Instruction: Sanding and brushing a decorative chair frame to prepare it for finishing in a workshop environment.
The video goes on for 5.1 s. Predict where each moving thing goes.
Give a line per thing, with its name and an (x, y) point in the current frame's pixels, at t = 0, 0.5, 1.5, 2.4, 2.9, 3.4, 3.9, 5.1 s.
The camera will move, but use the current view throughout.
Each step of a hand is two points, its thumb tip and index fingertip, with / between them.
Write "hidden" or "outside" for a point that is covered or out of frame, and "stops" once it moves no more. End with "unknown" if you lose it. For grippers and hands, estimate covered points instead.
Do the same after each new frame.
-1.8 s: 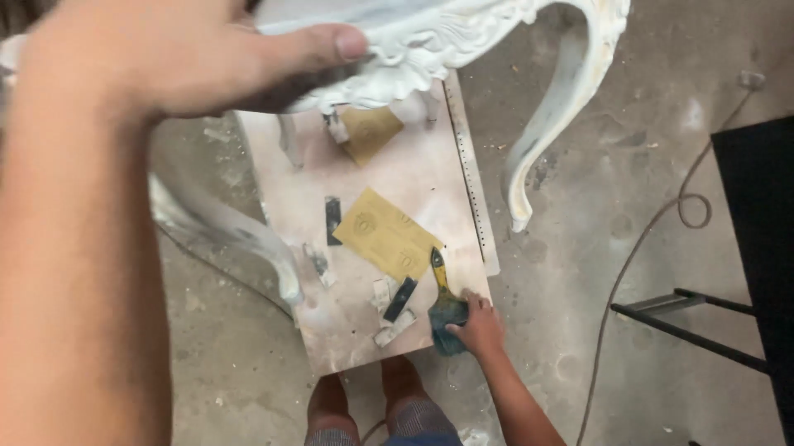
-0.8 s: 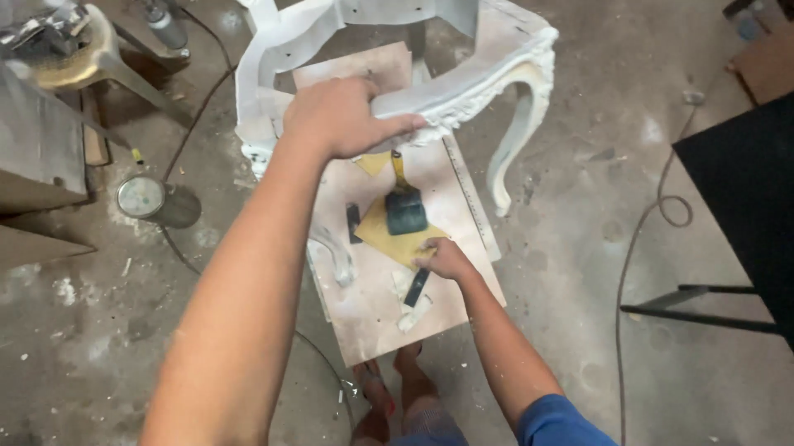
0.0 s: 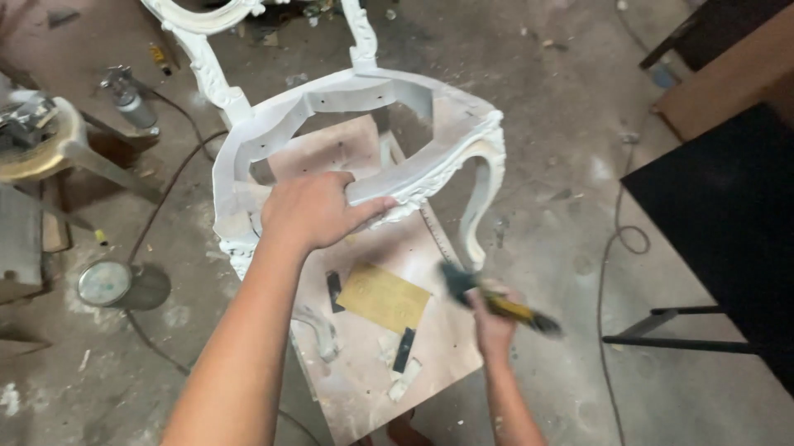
white carved chair frame: (347, 136) (356, 136) (359, 169) (385, 215) (368, 207) (381, 156) (414, 126) (378, 176)
wide paintbrush with yellow handle: (490, 300) (555, 200) (522, 233) outside outside (594, 245) (603, 171) (510, 128)
left hand: (392, 205)/(353, 198) (400, 218)/(358, 205) (400, 201)/(369, 205) (441, 349)/(413, 300) (427, 300)/(399, 268) (418, 217)/(377, 223) (494, 151)/(447, 178) (507, 189)/(477, 213)
right hand: (467, 290)/(491, 287) (522, 179)/(539, 170) (482, 201)/(506, 198) (342, 441)/(345, 399) (364, 418)/(363, 388) (549, 218)/(564, 192) (553, 192)/(558, 163) (492, 165)/(476, 157)

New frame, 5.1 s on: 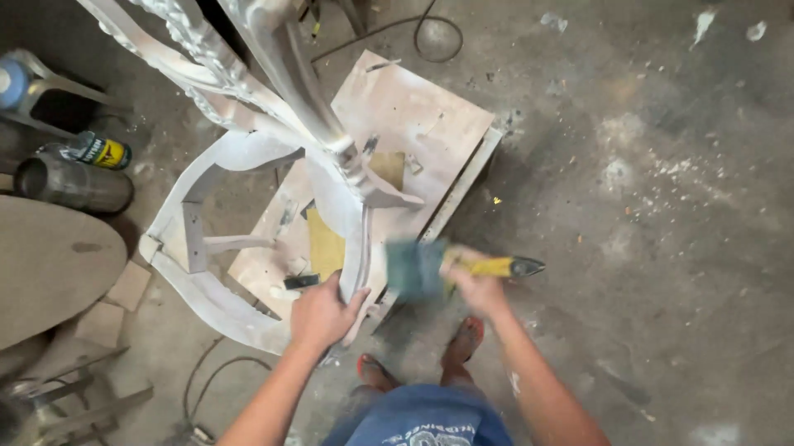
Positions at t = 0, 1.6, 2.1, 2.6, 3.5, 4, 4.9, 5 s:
white carved chair frame: (279, 173) (202, 149) (236, 135) (248, 132) (261, 183) (273, 181) stops
wide paintbrush with yellow handle: (453, 268) outside hidden hidden (465, 150) (456, 145) stops
small dark scraper knife with taped handle: (368, 147) (368, 147) (368, 147) (368, 147) (368, 147) (368, 147) (446, 150) (474, 182)
left hand: (366, 297)/(345, 282) (312, 298)/(312, 277) (344, 296)/(336, 276) (349, 302)/(342, 267) (372, 275)/(358, 274) (346, 317)/(329, 287) (461, 265)/(438, 245) (489, 239)/(456, 211)
right hand: (446, 274)/(451, 254) (84, 17)/outside unknown

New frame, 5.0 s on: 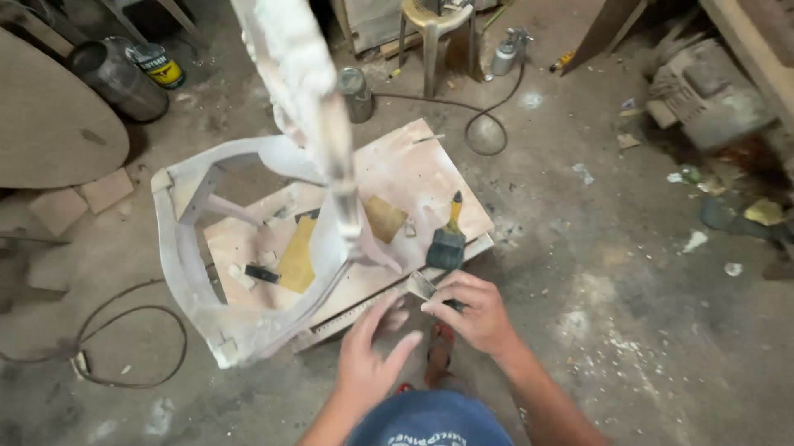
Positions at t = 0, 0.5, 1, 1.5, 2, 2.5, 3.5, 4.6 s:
white carved chair frame: (298, 204) (298, 204) (298, 204) (298, 204) (298, 204) (298, 204) (298, 204) (280, 39)
small dark scraper knife with taped handle: (426, 289) (459, 345) (567, 233) (533, 160) (465, 111) (454, 102) (331, 33) (343, 15)
left hand: (413, 339)/(401, 304) (477, 358)/(471, 336) (552, 229)/(538, 215) (533, 161)/(530, 166) (456, 111)/(450, 116) (449, 108)/(443, 112) outside outside
right hand: (426, 307)/(430, 305) (468, 359)/(472, 361) (568, 237)/(562, 234) (532, 174)/(535, 169) (466, 112)/(467, 112) (462, 94)/(467, 96) (334, 32)/(330, 33) (327, 16)/(339, 25)

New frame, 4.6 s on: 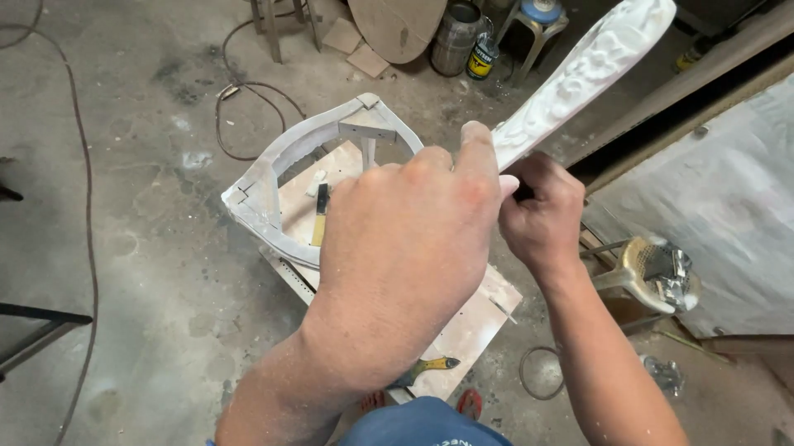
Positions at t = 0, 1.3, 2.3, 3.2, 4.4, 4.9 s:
white carved chair frame: (509, 142) (520, 147) (542, 146) (546, 146) (430, 182) (397, 173)
small dark scraper knife with taped handle: (521, 190) hidden hidden hidden (546, 214) (511, 189)
left hand: (495, 185)/(463, 130) (471, 203)/(479, 134) (491, 197)/(495, 137) (491, 193)/(492, 136) (499, 178)/(475, 155) (502, 186)/(485, 142)
right hand: (508, 176)/(507, 189) (514, 178)/(513, 178) (531, 216)/(548, 220) (529, 213)/(540, 218) (531, 215)/(540, 199) (505, 182)/(504, 180)

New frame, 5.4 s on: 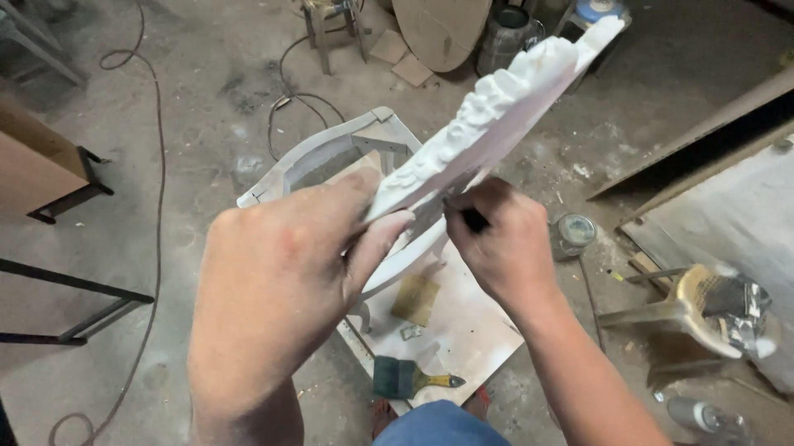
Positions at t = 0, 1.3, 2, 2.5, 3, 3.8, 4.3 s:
white carved chair frame: (416, 186) (409, 196) (428, 189) (422, 181) (404, 187) (399, 179) (404, 178)
small dark scraper knife with taped handle: (466, 214) (465, 220) (473, 219) (467, 250) (471, 239) (465, 232) (464, 218)
left hand: (401, 216)/(370, 200) (379, 232)/(366, 196) (388, 221)/(352, 223) (381, 221)/(358, 206) (387, 219)/(347, 222) (388, 219)/(360, 217) (388, 217)/(346, 234)
right hand: (463, 212)/(452, 212) (454, 216)/(461, 227) (462, 214)/(468, 222) (467, 235)/(472, 240) (464, 213)/(470, 225) (462, 201)/(454, 193) (456, 219)/(454, 219)

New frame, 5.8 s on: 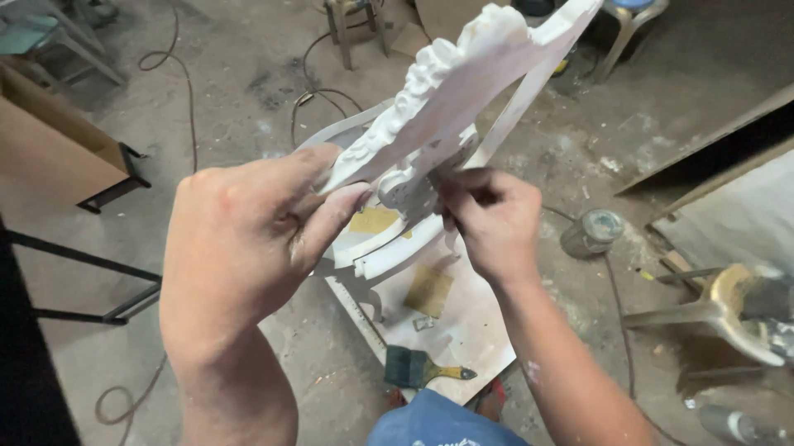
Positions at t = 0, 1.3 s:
white carved chair frame: (416, 161) (393, 159)
left hand: (358, 185)/(319, 203) outside
right hand: (447, 186)/(444, 191) (513, 337)/(513, 336)

